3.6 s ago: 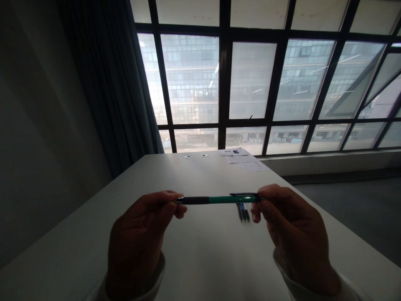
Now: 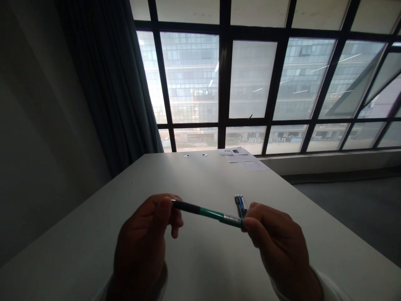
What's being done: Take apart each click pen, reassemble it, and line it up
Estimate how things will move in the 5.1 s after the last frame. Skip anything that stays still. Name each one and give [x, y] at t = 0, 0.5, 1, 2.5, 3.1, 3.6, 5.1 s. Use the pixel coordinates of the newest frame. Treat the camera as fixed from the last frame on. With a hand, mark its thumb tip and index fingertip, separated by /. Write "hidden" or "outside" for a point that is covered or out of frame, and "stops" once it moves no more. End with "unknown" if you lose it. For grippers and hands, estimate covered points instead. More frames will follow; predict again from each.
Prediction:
green click pen barrel: [209, 213] [199, 209] [220, 222] [218, 243] [211, 285] [208, 282] [206, 282]
left hand: [166, 198]/[176, 202] [206, 214]/[208, 208] [225, 229]/[229, 223] [224, 228]/[222, 229] [218, 253]/[216, 257] [214, 247]/[215, 251] [210, 246]/[214, 251]
right hand: [243, 220]/[252, 241] [210, 247]/[221, 245] [223, 212]/[237, 232] [223, 223]/[225, 231] [219, 246]/[219, 249] [217, 246]/[217, 248] [228, 238]/[229, 239]

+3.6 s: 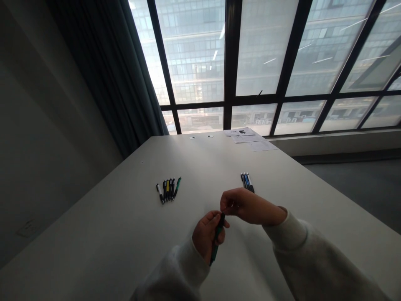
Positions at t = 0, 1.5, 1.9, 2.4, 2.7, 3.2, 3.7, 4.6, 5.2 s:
green click pen barrel: [217, 238] [214, 239] [218, 241] [223, 239] [227, 237] [238, 248] [238, 250] [233, 244] [233, 244]
small pen spring: hidden hidden hidden hidden hidden hidden [244, 217] [260, 214] [259, 216]
left hand: [221, 212]/[222, 216] [218, 212]/[221, 216] [220, 211]/[223, 214] [224, 215]/[226, 215] [231, 227]/[231, 210] [244, 238]/[245, 228] [244, 239]/[245, 232] [239, 232]/[238, 224] [239, 232]/[238, 224]
right hand: [224, 212]/[224, 213] [234, 206]/[234, 207] [249, 220]/[248, 220] [246, 220]/[246, 214] [245, 213]/[246, 216] [245, 218]/[240, 217] [250, 208]/[248, 211] [262, 221]/[257, 217] [259, 221]/[257, 218]

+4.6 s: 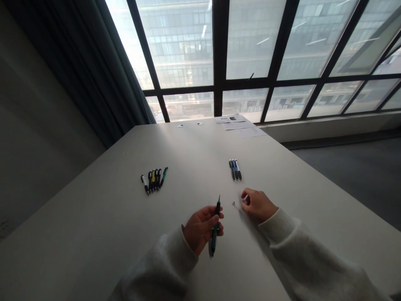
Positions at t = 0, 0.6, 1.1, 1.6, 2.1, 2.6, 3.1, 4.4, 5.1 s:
green click pen barrel: [215, 228] [215, 229] [214, 229] [217, 233] [219, 235] [214, 230] [214, 230] [208, 221] [210, 221]
thin ink refill: hidden hidden hidden [225, 202] [233, 199] [233, 206] [224, 214] [228, 212] [229, 215]
left hand: [221, 217]/[221, 210] [221, 217]/[221, 209] [221, 217]/[221, 209] [223, 221]/[225, 217] [225, 225]/[228, 220] [223, 216]/[218, 212] [227, 221]/[220, 216] [213, 208]/[207, 206] [214, 210]/[210, 207]
right hand: [246, 205]/[242, 201] [243, 205]/[241, 202] [241, 201]/[239, 201] [226, 208]/[226, 213] [239, 186]/[240, 190] [236, 190]/[237, 196] [223, 205]/[226, 209] [227, 215]/[230, 218] [240, 187]/[247, 196]

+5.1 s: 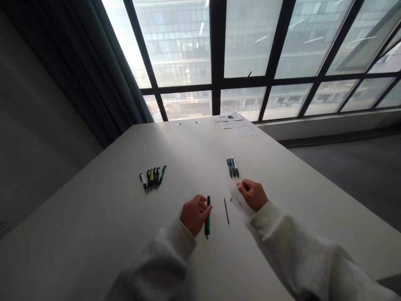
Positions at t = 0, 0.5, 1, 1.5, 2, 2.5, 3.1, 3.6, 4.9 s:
green click pen barrel: [208, 217] [208, 215] [208, 215] [208, 215] [208, 215] [208, 215] [208, 214] [204, 195] [229, 219]
thin ink refill: [227, 212] [227, 212] [227, 212] [227, 212] [227, 212] [227, 212] [226, 210] [221, 213] [244, 185]
left hand: [212, 206]/[208, 203] [207, 199]/[204, 205] [200, 199]/[190, 211] [200, 205]/[190, 212] [199, 207]/[191, 214] [198, 207]/[191, 214] [213, 211]/[202, 217] [204, 199]/[205, 205] [230, 225]/[230, 223]
right hand: [237, 183]/[244, 193] [238, 183]/[245, 193] [238, 183]/[244, 193] [238, 183]/[245, 193] [238, 183]/[245, 193] [238, 183]/[245, 193] [227, 212]/[234, 213] [230, 218]/[230, 219] [239, 190]/[241, 190]

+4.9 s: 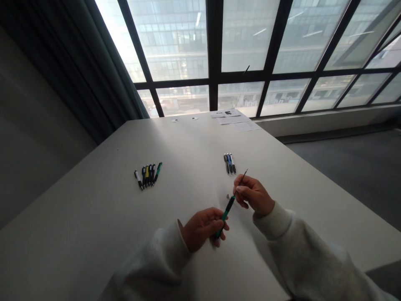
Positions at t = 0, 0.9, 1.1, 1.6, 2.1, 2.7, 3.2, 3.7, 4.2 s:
thin ink refill: [241, 181] [232, 192] [232, 193] [232, 191] [232, 192] [232, 191] [233, 191] [230, 191] [230, 193]
right hand: [236, 187]/[237, 187] [230, 190]/[233, 194] [230, 190]/[234, 195] [229, 190]/[235, 195] [230, 191]/[232, 194] [234, 192]/[233, 190] [232, 191]/[233, 192] [230, 190]/[231, 191] [229, 192]/[230, 193]

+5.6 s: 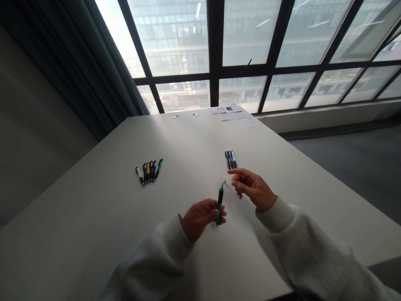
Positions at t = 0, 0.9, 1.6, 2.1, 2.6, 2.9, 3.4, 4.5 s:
green click pen barrel: [219, 207] [223, 211] [223, 212] [223, 211] [220, 205] [216, 203] [217, 205] [211, 202]
silver pen tip cone: [225, 181] [225, 181] [225, 181] [225, 181] [225, 183] [233, 179] [234, 183] [228, 193]
left hand: [220, 211]/[223, 209] [224, 216]/[225, 215] [224, 216]/[225, 215] [224, 215]/[226, 214] [220, 209]/[223, 207] [217, 206]/[217, 205] [217, 207]/[217, 207] [211, 205]/[212, 204]
right hand: [233, 183]/[229, 176] [239, 182]/[237, 181] [236, 187]/[234, 185] [233, 192]/[228, 189] [229, 188]/[220, 185] [234, 182]/[232, 179] [236, 184]/[234, 179] [228, 195]/[226, 193]

